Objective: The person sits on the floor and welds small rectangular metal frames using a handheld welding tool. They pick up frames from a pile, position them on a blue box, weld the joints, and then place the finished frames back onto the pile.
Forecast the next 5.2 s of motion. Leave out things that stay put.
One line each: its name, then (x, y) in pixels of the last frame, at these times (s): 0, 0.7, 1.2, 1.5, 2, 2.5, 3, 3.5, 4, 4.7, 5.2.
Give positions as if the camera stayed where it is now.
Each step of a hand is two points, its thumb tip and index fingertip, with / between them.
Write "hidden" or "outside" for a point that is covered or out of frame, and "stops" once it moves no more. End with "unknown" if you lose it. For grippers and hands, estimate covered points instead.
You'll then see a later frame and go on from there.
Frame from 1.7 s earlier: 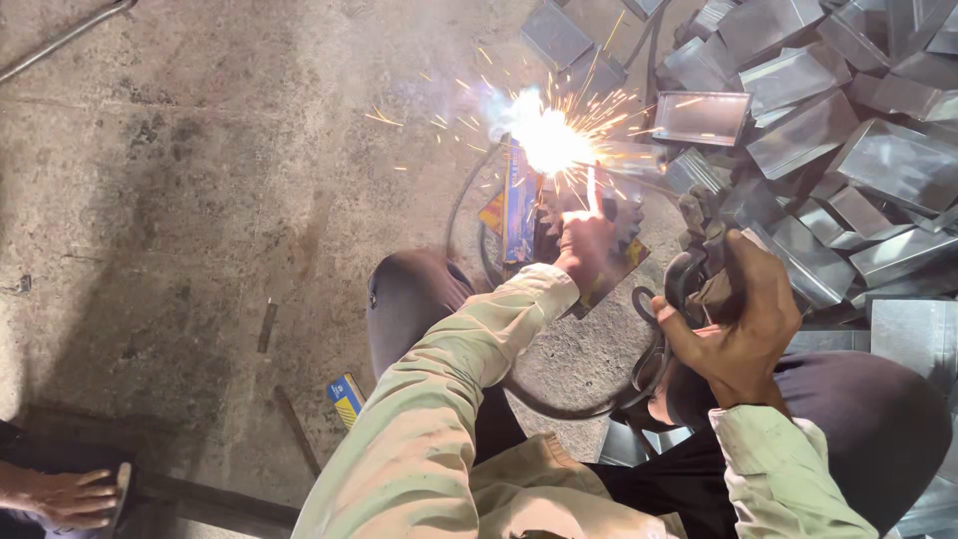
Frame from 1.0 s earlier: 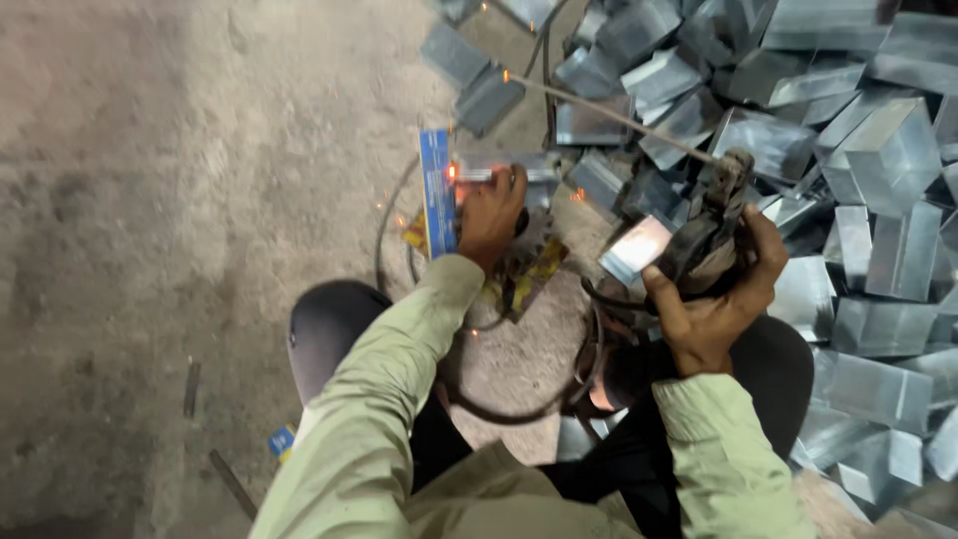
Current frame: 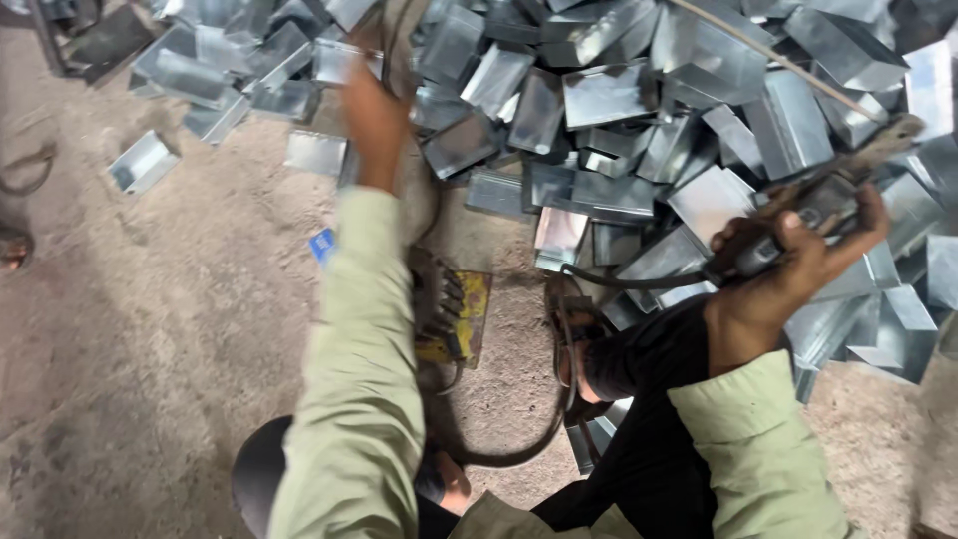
welding electrode holder with rod: (808, 207) (762, 211) (627, 230) (562, 269) (517, 284) (510, 278) (504, 280) (504, 276) (499, 274) (416, 311) (383, 313)
small rectangular metal frame: (560, 238) (569, 232) (421, 236) (370, 304) (367, 270) (362, 253) (366, 247) (370, 244) (377, 242) (381, 249) (391, 236)
left hand: (408, 88)/(368, 55) (551, 223)/(547, 214) (390, 248)/(387, 238) (356, 286)/(353, 276) (375, 278)/(371, 263) (383, 292)/(379, 284) (391, 286)/(381, 285) (392, 283)/(386, 289) (396, 283)/(391, 276) (415, 278)/(404, 257) (416, 281)/(406, 278)
right hand: (787, 225)/(860, 188) (736, 240)/(803, 194) (588, 272)/(662, 206) (529, 311)/(589, 234) (497, 324)/(531, 248) (497, 324)/(522, 253) (497, 324)/(516, 253) (498, 319)/(517, 250) (491, 320)/(507, 251) (414, 352)/(423, 286) (389, 350)/(381, 288)

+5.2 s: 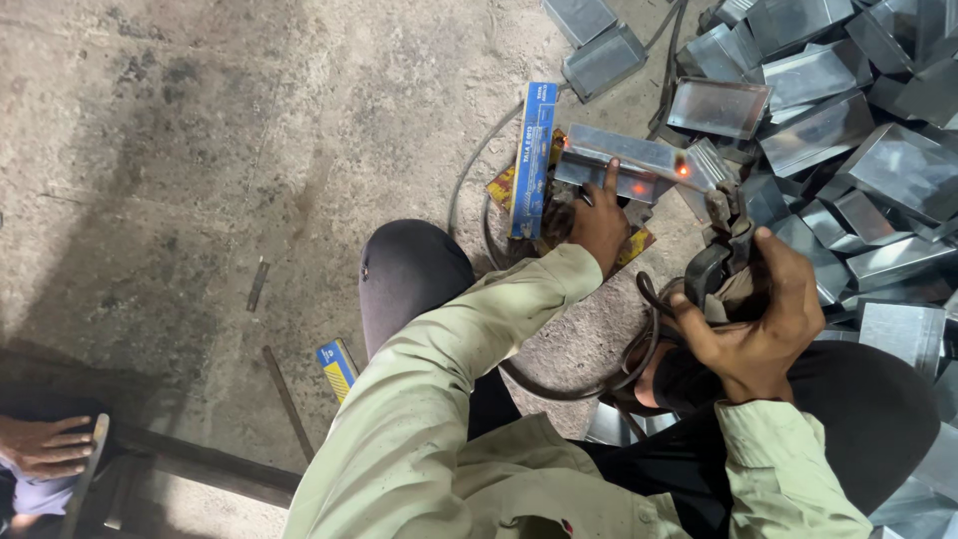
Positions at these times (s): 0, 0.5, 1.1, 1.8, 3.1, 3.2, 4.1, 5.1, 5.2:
welding electrode holder with rod: (723, 258) (720, 262) (763, 246) (883, 262) (852, 289) (848, 285) (846, 279) (768, 273) (750, 269)
small rectangular metal frame: (618, 165) (623, 161) (628, 156) (615, 158) (638, 158) (647, 157) hidden (642, 157) (642, 157)
left hand: (611, 222)/(601, 212) (589, 231)/(580, 215) (619, 211)/(610, 196) (610, 162)/(618, 146) (612, 128)/(630, 93) (618, 114)/(633, 77) (585, 83)/(591, 46) (504, 18)/outside (503, 21)/outside
right hand: (681, 290)/(760, 238) (676, 286)/(751, 228) (711, 279)/(813, 230) (794, 288)/(946, 261) (780, 308)/(905, 270) (776, 307)/(899, 268) (787, 301)/(894, 264) (715, 303)/(814, 250) (701, 300)/(794, 248)

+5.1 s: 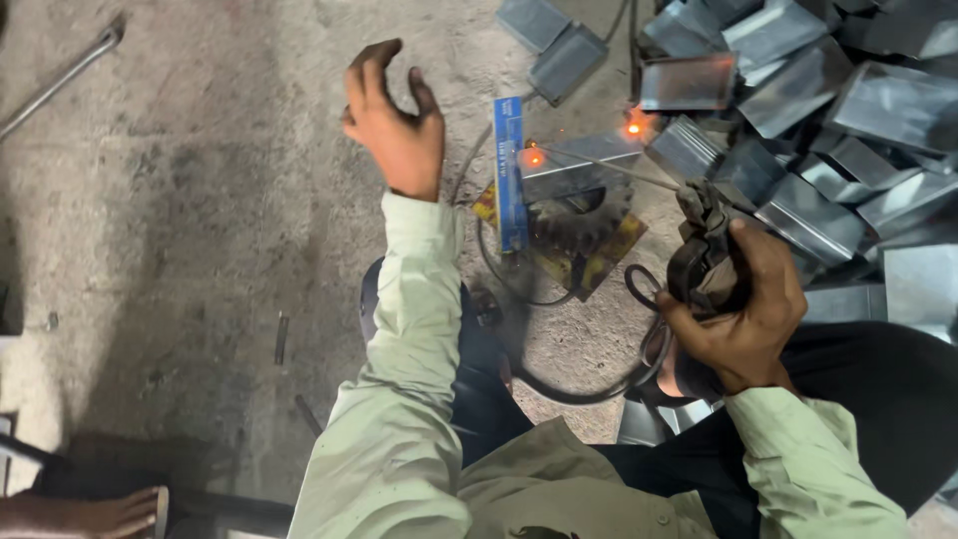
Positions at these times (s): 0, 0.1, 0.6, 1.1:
welding electrode holder with rod: (702, 252) (686, 251) (663, 246) (664, 245)
right hand: (664, 289)/(734, 222) (653, 289)/(716, 224) (633, 285)/(690, 222) (634, 283)/(690, 217)

